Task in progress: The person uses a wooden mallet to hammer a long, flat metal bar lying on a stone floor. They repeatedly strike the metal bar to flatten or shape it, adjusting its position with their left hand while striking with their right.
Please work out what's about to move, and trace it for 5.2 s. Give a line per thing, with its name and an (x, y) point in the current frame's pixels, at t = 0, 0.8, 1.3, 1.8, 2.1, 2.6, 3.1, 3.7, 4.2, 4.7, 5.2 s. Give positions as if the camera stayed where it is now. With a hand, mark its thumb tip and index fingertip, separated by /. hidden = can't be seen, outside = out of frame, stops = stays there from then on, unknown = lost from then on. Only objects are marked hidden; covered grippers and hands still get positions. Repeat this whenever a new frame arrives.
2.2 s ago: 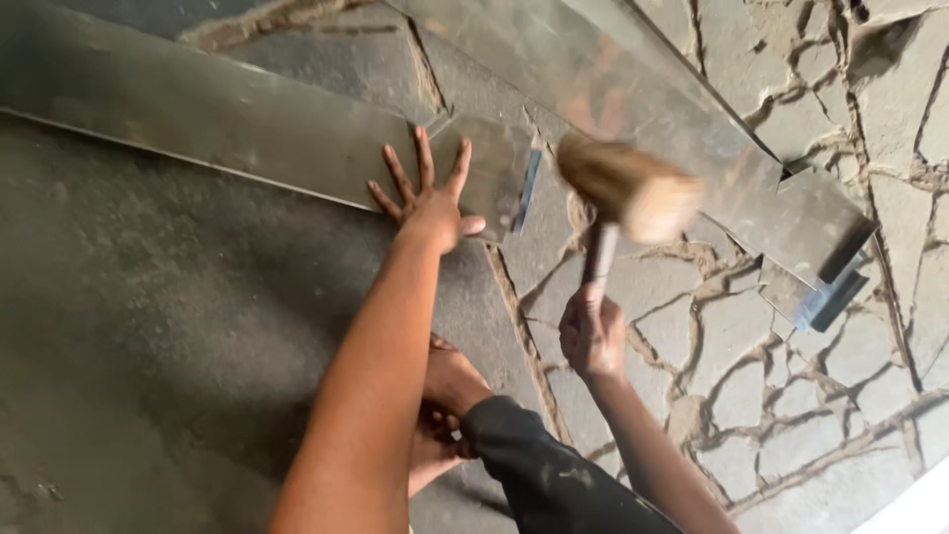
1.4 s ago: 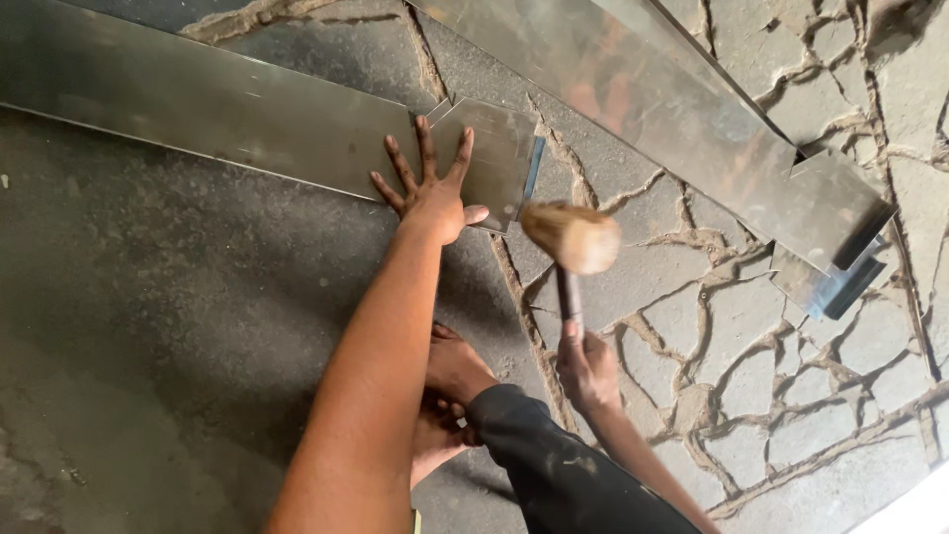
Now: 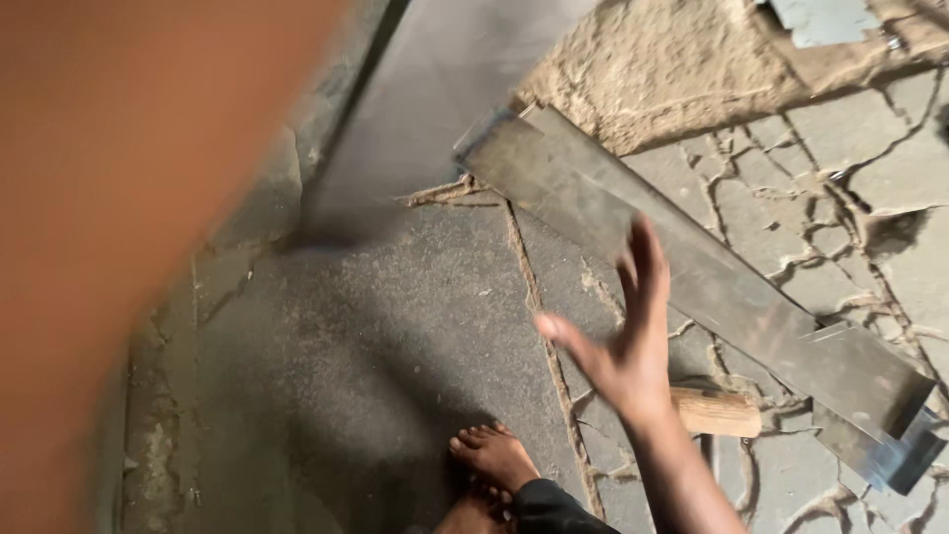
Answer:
wooden mallet: (712, 415) (712, 415) (712, 415) (622, 309) (563, 284) (602, 282) (638, 304) (599, 302) (609, 354) (568, 301) (604, 248)
long flat metal strip: (313, 250) (268, 237) (325, 253) (353, 250) (350, 245) (352, 247) (358, 248) (359, 238) (357, 233) (363, 237) (368, 236)
right hand: (542, 330)/(647, 232) (404, 334)/(368, 304) (660, 467)/(718, 477) (625, 397)/(594, 423) (569, 366)/(540, 402) (595, 358)/(564, 391) (593, 373)/(561, 400) (581, 395)/(558, 426) (574, 409)/(557, 441) (575, 373)/(559, 403) (599, 341)/(575, 371)

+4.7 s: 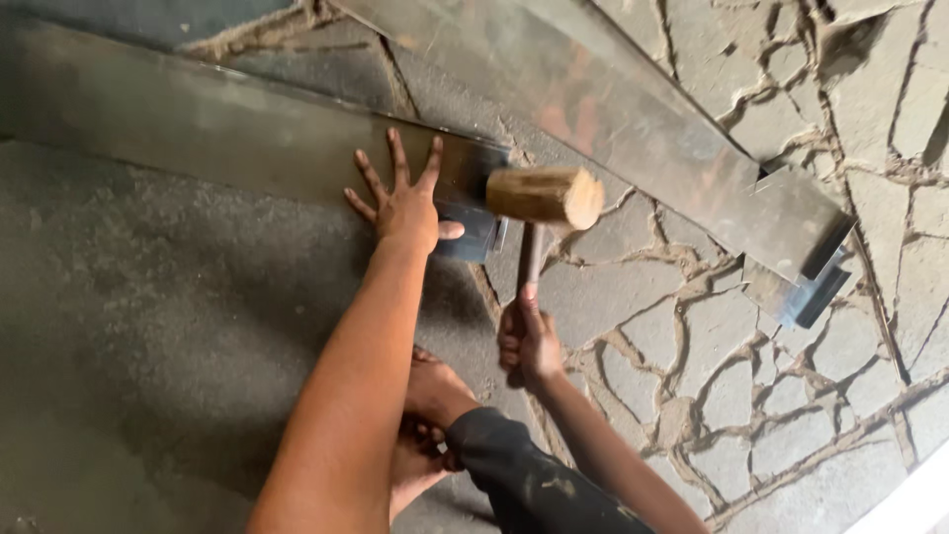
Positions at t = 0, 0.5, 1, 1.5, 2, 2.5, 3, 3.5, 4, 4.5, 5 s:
wooden mallet: (540, 209) (595, 137) (607, 166) (549, 172) (629, 168) (549, 218) (560, 232) (531, 232) (572, 172) (603, 305) (604, 223)
long flat metal strip: (208, 119) (216, 115) (194, 123) (206, 119) (212, 113) (199, 98) (206, 97) (201, 116) (202, 138) (224, 194) (186, 173)
left hand: (460, 232)/(438, 131) (457, 233)/(435, 133) (456, 230)/(433, 130) (461, 229)/(437, 129) (459, 222)/(435, 122) (460, 221)/(436, 119) (459, 219)/(434, 119) (459, 231)/(434, 132) (449, 258)/(430, 163) (331, 311)/(314, 254) (322, 252)/(212, 176)
right hand: (541, 288)/(520, 320) (573, 254)/(542, 288) (566, 253)/(550, 292) (558, 254)/(549, 299) (595, 281)/(572, 313) (560, 291)/(552, 330) (564, 320)/(558, 360) (550, 312)/(550, 355) (577, 261)/(564, 306) (564, 368)/(554, 389) (434, 358)/(409, 342)

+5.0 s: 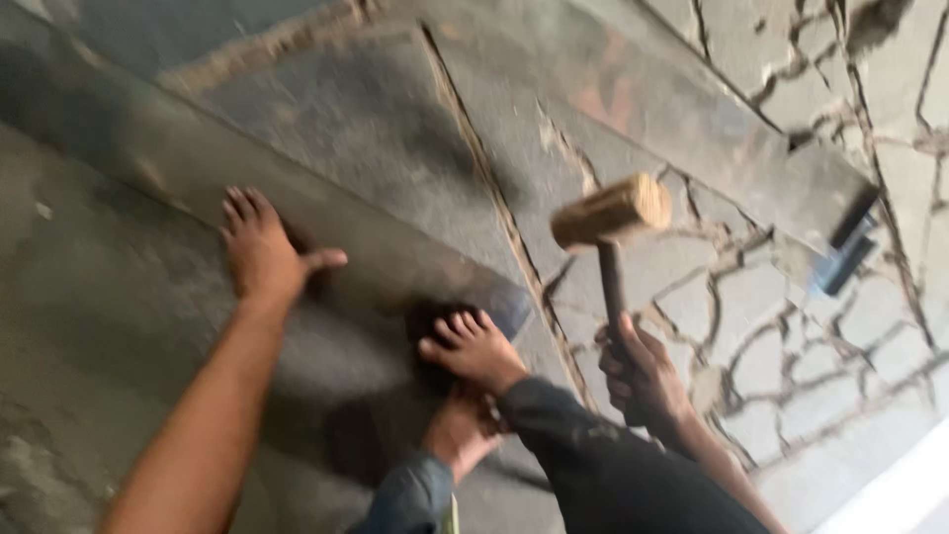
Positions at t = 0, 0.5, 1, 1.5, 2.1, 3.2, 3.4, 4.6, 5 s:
wooden mallet: (609, 224) (729, 190) (627, 238) (499, 244) (636, 38) (403, 139) (538, 101) (468, 112) (613, 180)
long flat metal strip: (222, 185) (231, 180) (217, 182) (202, 173) (190, 164) (179, 158) (187, 158) (156, 165) (355, 260)
left hand: (345, 258)/(245, 189) (339, 257)/(240, 184) (338, 258)/(237, 187) (333, 252)/(233, 179) (327, 245)/(225, 170) (326, 249)/(223, 167) (326, 252)/(222, 171) (329, 255)/(210, 186) (383, 267)/(283, 218)
right hand: (450, 360)/(425, 345) (441, 360)/(418, 341) (442, 357)/(417, 339) (439, 354)/(417, 335) (563, 254)/(545, 278) (482, 232)/(493, 280) (477, 229)/(468, 270) (512, 249)/(512, 281) (623, 285)/(606, 316)

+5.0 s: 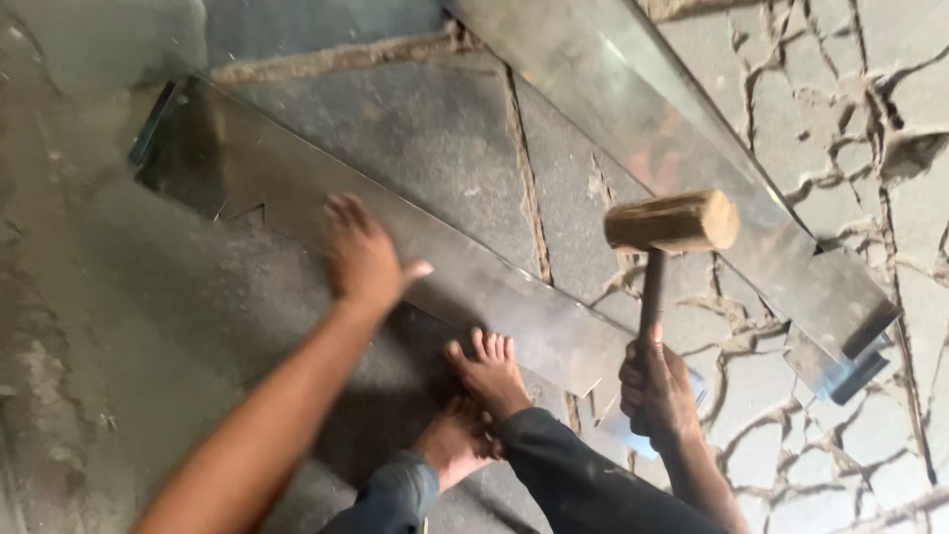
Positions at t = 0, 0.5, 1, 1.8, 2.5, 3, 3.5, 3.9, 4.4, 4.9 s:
wooden mallet: (666, 234) (522, 260) (493, 195) (412, 189) (594, 89) (703, 116) (654, 101) (655, 27) (500, 105) (358, 129)
long flat metal strip: (408, 260) (416, 265) (414, 261) (405, 260) (454, 276) (505, 310) (498, 301) (497, 298) (486, 294) (491, 304)
left hand: (431, 272)/(354, 206) (404, 268)/(317, 190) (404, 271)/(320, 190) (401, 271)/(320, 189) (436, 285)/(380, 208) (384, 253)/(302, 161) (379, 248)/(298, 157) stops
right hand: (659, 330)/(635, 358) (590, 319)/(593, 358) (567, 266)/(573, 316) (485, 248)/(495, 295) (571, 263)/(559, 267) (656, 307)/(619, 314) (560, 268)/(543, 292) (541, 238)/(521, 266) (466, 225)/(470, 255) (426, 204)/(442, 244)

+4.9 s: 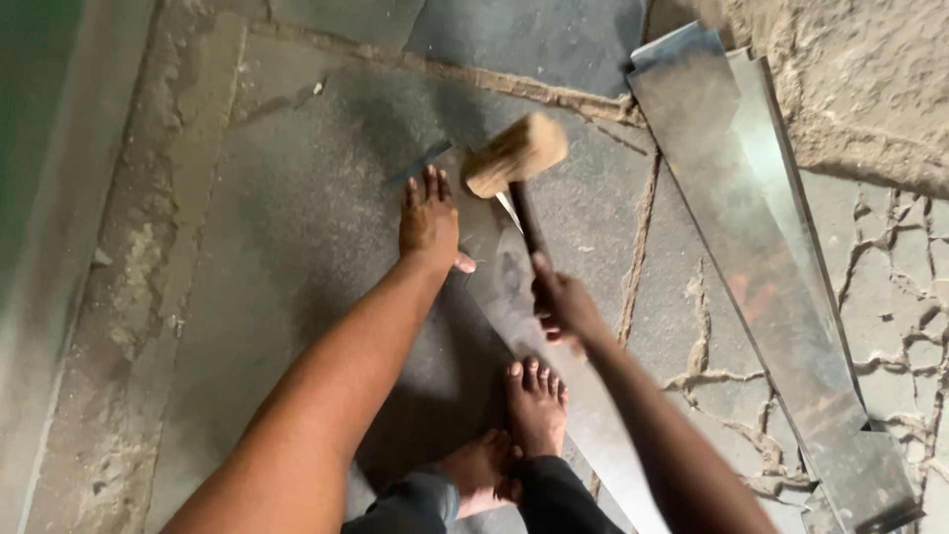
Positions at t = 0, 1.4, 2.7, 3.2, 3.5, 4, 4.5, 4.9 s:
wooden mallet: (516, 166) (494, 78) (530, 107) (580, 192) (599, 173) (598, 259) (573, 245) (571, 267)
right hand: (551, 246)/(546, 286) (528, 212)/(535, 246) (539, 229)/(547, 262) (564, 272)/(565, 297) (575, 284)/(574, 311) (579, 321)/(575, 344) (593, 331)/(592, 362) (596, 354)/(595, 384)

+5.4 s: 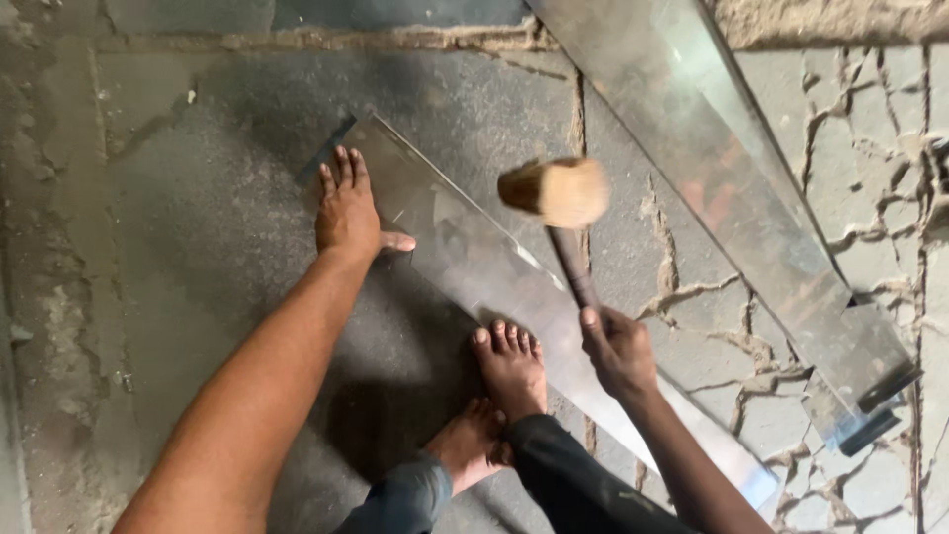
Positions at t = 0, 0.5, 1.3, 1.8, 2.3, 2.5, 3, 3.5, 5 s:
wooden mallet: (555, 205) (717, 244) (637, 244) (499, 184) (510, 163) (614, 136) (625, 250) (583, 262) (569, 156)
long flat metal strip: (523, 304) (522, 314) (458, 246) (427, 223) (425, 211) (424, 208) (438, 224) (442, 222) (373, 120)
left hand: (410, 247)/(345, 146) (415, 255)/(354, 156) (441, 232)/(357, 137) (463, 265)/(378, 168) (463, 258)/(379, 159) (467, 256)/(381, 158) (468, 268)/(384, 172) (466, 264)/(384, 167) (495, 272)/(419, 175)
right hand: (584, 318)/(589, 347) (648, 356)/(628, 372) (620, 337)/(619, 360) (521, 250)/(529, 269) (538, 242)/(547, 273) (576, 253)/(571, 282) (591, 305)/(590, 321) (595, 314)/(597, 338) (557, 233)/(558, 258)

